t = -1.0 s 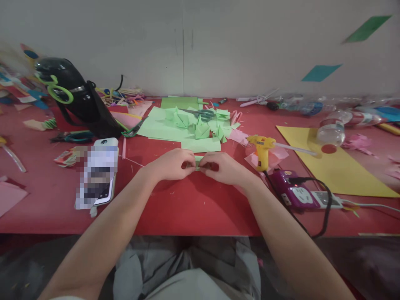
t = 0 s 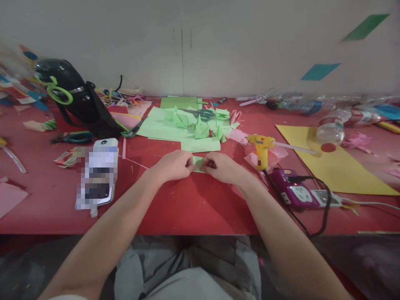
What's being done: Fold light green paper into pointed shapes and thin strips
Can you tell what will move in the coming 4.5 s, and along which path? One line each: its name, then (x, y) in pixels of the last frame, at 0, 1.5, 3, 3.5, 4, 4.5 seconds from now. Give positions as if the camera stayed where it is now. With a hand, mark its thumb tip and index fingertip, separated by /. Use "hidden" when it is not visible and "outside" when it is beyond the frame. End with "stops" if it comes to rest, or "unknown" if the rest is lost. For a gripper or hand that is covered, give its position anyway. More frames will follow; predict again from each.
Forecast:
small folded light green origami piece: (198, 164) (200, 163) (206, 154) (200, 161) (200, 161) (203, 155)
left hand: (193, 166)/(187, 168) (195, 173)/(194, 175) (203, 160)/(208, 153) (190, 163)/(205, 148) (187, 164)/(206, 148) (199, 159)/(208, 149)
right hand: (205, 168)/(205, 169) (216, 177)/(204, 175) (208, 156)/(213, 162) (206, 159)/(213, 165) (208, 154)/(205, 158) (205, 156)/(204, 156)

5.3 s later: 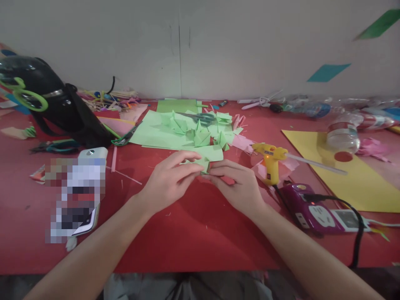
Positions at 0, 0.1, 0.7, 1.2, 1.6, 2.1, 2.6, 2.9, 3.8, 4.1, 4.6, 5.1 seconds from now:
small folded light green origami piece: (203, 167) (204, 168) (204, 169) (204, 170) (201, 169) (201, 168) (202, 173) (202, 178) (203, 175) (204, 171) (203, 169) (199, 166)
left hand: (196, 172)/(205, 172) (196, 173)/(205, 174) (196, 171)/(202, 174) (196, 170)/(199, 174) (191, 167)/(193, 171) (201, 173)/(199, 165) (199, 177)/(201, 179) (201, 177)/(202, 182) (199, 175)/(199, 176) (192, 170)/(193, 177) (199, 164)/(198, 160) (197, 174)/(195, 162)
right hand: (210, 174)/(206, 178) (211, 174)/(205, 177) (209, 176)/(205, 177) (214, 174)/(206, 178) (215, 175)/(207, 176) (215, 175)/(207, 177) (208, 177)/(204, 178) (205, 179)/(205, 172) (209, 174)/(205, 178) (207, 174)/(203, 175) (215, 172)/(202, 170) (212, 173)/(202, 170)

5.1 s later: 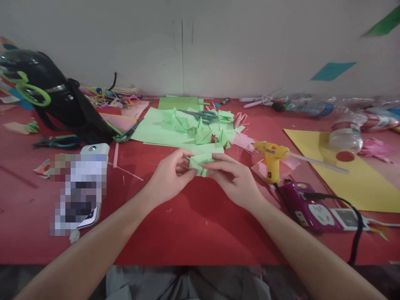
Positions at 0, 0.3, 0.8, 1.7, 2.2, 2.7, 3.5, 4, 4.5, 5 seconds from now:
left hand: (198, 171)/(197, 159) (191, 170)/(196, 167) (191, 168)/(197, 163) (194, 170)/(203, 165) (198, 170)/(206, 168) (202, 172)/(206, 172) (198, 168)/(199, 168) (194, 164)/(196, 166) (198, 167)/(196, 153) (196, 168)/(196, 161)
right hand: (213, 170)/(203, 167) (209, 172)/(214, 162) (207, 171)/(211, 164) (207, 172)/(208, 171) (205, 173)/(205, 173) (205, 174)/(205, 177) (213, 168)/(209, 169) (217, 167)/(213, 168) (216, 167)/(212, 168) (212, 169)/(214, 165)

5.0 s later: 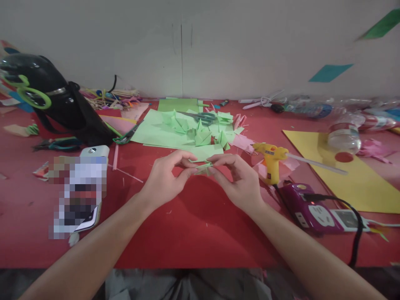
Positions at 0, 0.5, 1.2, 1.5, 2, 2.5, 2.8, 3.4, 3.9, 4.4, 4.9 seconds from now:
small folded light green origami piece: (202, 167) (200, 171) (201, 174) (199, 173) (197, 169) (169, 121) stops
light green rectangular paper strip: (201, 152) (201, 152) (201, 152) (201, 152) (201, 152) (196, 154) (198, 165) (204, 193) (201, 197) stops
left hand: (196, 169)/(196, 162) (196, 167)/(198, 168) (197, 167)/(196, 170) (197, 165)/(191, 170) (198, 166)/(192, 168) (170, 145)/(164, 131) (187, 165)/(187, 145) (184, 197)/(189, 199) (181, 198)/(183, 201) (187, 194)/(186, 197) (187, 193)/(187, 196)
right hand: (212, 171)/(214, 167) (206, 172)/(205, 169) (206, 173)/(206, 181) (203, 174)/(209, 184) (202, 176)/(210, 189) (212, 157)/(209, 143) (210, 159)/(209, 159) (221, 199)/(216, 196) (215, 201)/(211, 202) (214, 198)/(214, 200) (215, 194)/(220, 199)

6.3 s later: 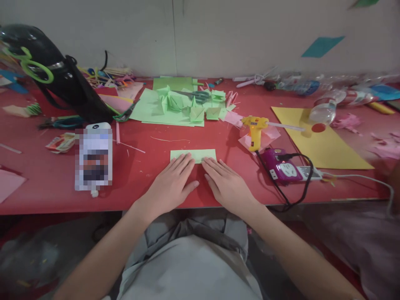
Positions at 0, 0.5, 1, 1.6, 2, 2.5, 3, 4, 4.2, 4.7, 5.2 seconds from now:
light green rectangular paper strip: (193, 156) (195, 156) (194, 155) (196, 153) (196, 149) (194, 149) (196, 148) stops
left hand: (197, 182)/(196, 161) (183, 164)/(190, 167) (182, 164)/(185, 165) (191, 158)/(190, 161) (189, 155)/(191, 158) (193, 154)/(193, 153) (192, 152)/(192, 153) (190, 150)/(192, 153) (190, 149)/(192, 153) (185, 149)/(189, 151) (185, 149)/(189, 150)
right hand: (210, 177)/(199, 163) (204, 161)/(203, 164) (207, 161)/(208, 165) (200, 159)/(200, 161) (197, 157)/(198, 157) (198, 153)/(196, 156) (197, 153)/(196, 155) (199, 151)/(197, 154) (199, 151)/(197, 154) (202, 150)/(199, 152) (203, 149)/(199, 151)

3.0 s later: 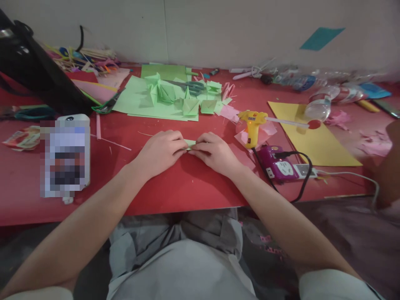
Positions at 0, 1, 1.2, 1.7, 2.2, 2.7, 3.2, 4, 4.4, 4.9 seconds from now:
left hand: (185, 149)/(186, 151) (183, 147)/(185, 151) (183, 147)/(185, 150) (178, 146)/(182, 149) (178, 147)/(181, 147) (176, 146)/(178, 148) (177, 146)/(177, 147) (173, 147)/(175, 148) (174, 145)/(174, 148) (171, 143)/(175, 143)
right hand: (191, 150)/(190, 153) (193, 148)/(191, 152) (193, 149)/(191, 152) (196, 147)/(192, 150) (198, 146)/(193, 148) (200, 145)/(194, 144) (198, 145)/(194, 147) stops

